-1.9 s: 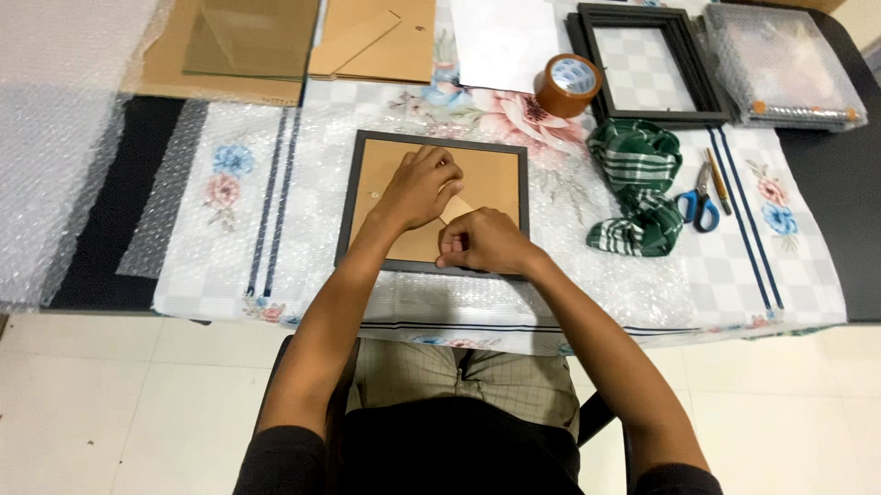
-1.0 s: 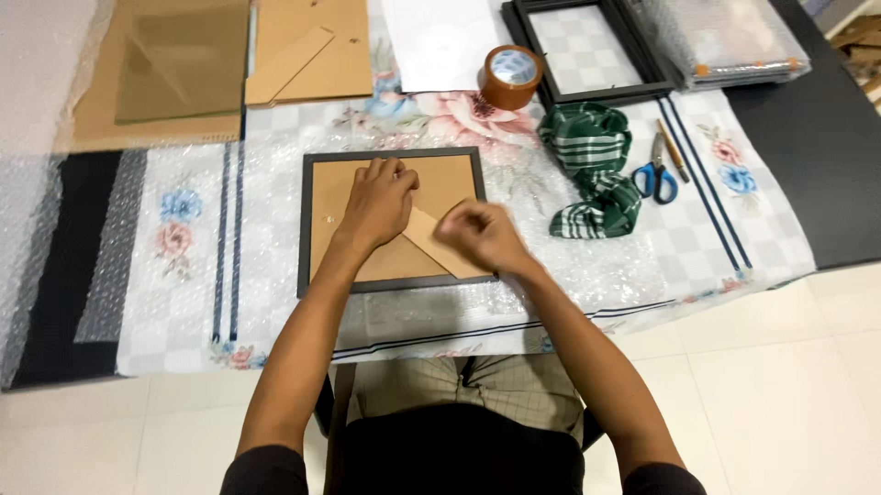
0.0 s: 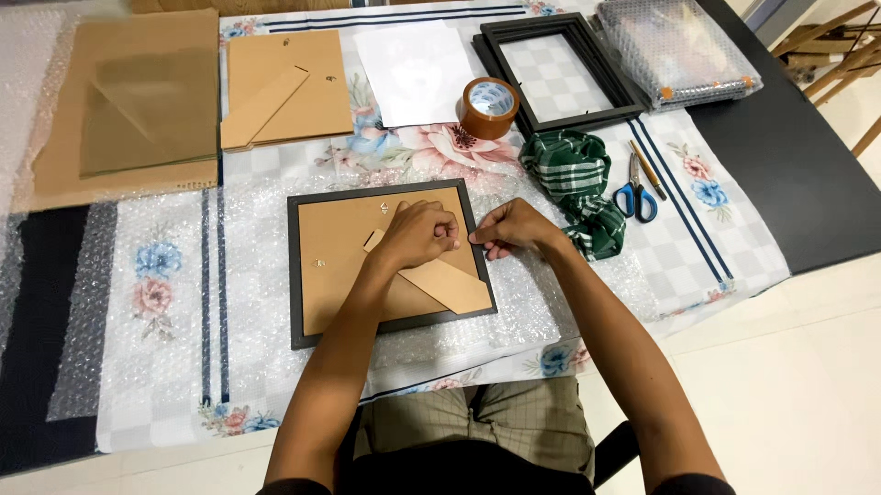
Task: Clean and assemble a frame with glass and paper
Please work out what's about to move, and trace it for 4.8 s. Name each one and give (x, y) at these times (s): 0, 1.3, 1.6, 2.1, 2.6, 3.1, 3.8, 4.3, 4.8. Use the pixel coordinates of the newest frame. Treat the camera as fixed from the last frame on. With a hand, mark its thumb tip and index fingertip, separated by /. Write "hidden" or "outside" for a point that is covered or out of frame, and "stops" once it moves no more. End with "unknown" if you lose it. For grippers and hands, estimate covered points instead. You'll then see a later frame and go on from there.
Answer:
green plaid cloth: (575, 187) (555, 176) (475, 239) (463, 213) (325, 254) (352, 288) (371, 234) (408, 226) (523, 200)
left hand: (454, 246)/(449, 242) (441, 228)/(451, 223) (379, 274)/(377, 241) (348, 297)/(294, 247) (280, 286)/(248, 254) (287, 285)/(276, 256) (329, 282)/(315, 277) (323, 282)/(313, 277) (327, 271)/(308, 269)
right hand: (468, 242)/(478, 239) (547, 193)/(562, 154) (447, 261)/(452, 232) (401, 208)/(397, 184) (290, 267)/(292, 231) (351, 327)/(328, 294) (358, 245)/(367, 211) (397, 237)/(406, 215) (509, 217)/(524, 168)

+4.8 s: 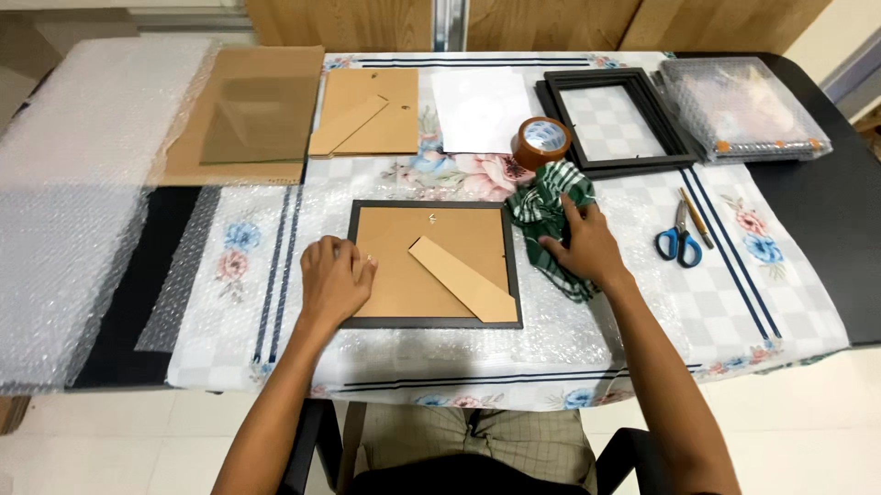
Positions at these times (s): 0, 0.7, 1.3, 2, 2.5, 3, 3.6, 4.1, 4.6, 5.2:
black picture frame with dog photo and brown backing: (431, 263) (431, 263) (431, 263) (432, 262) (431, 228) (437, 211) (448, 250) (441, 241) (420, 230) (424, 237)
green plaid cloth: (556, 224) (609, 221) (763, 218) (750, 225) stops
left hand: (371, 265)/(356, 261) (592, 219)/(587, 213) (555, 254)/(557, 242) (357, 255)/(347, 247) (347, 235)/(329, 216) (345, 219)/(334, 193) (360, 251)/(355, 247) (357, 243)/(356, 243) (343, 230)/(337, 231) (355, 241)/(344, 234)
right hand: (543, 240)/(563, 198) (614, 207)/(657, 191) (712, 234)/(740, 220) (499, 263)/(514, 251) (509, 234)/(532, 215) (491, 252)/(548, 159) (521, 246)/(541, 235) (508, 242)/(524, 218) (482, 226)/(505, 214) (533, 220)/(513, 229)

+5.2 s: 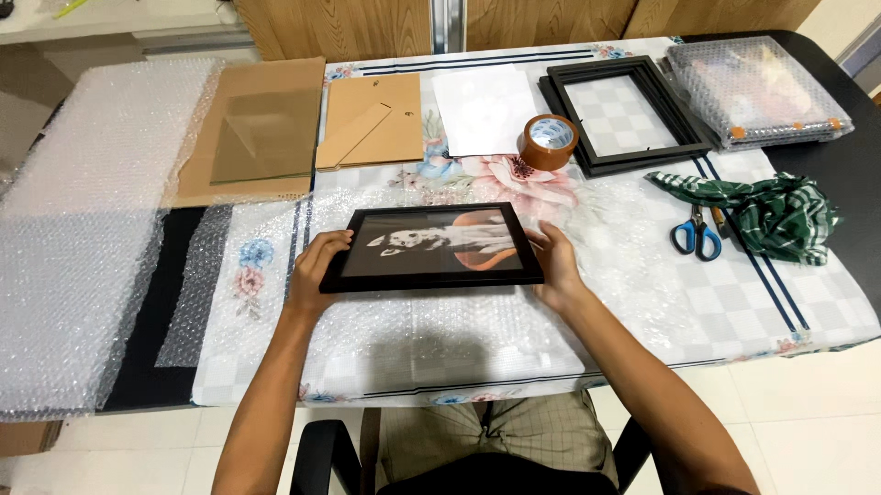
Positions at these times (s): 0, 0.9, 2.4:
left hand: (364, 256)/(352, 250) (353, 255)/(357, 258) (363, 255)/(361, 233)
right hand: (543, 222)/(523, 233) (507, 231)/(498, 223) (493, 240)/(501, 212)

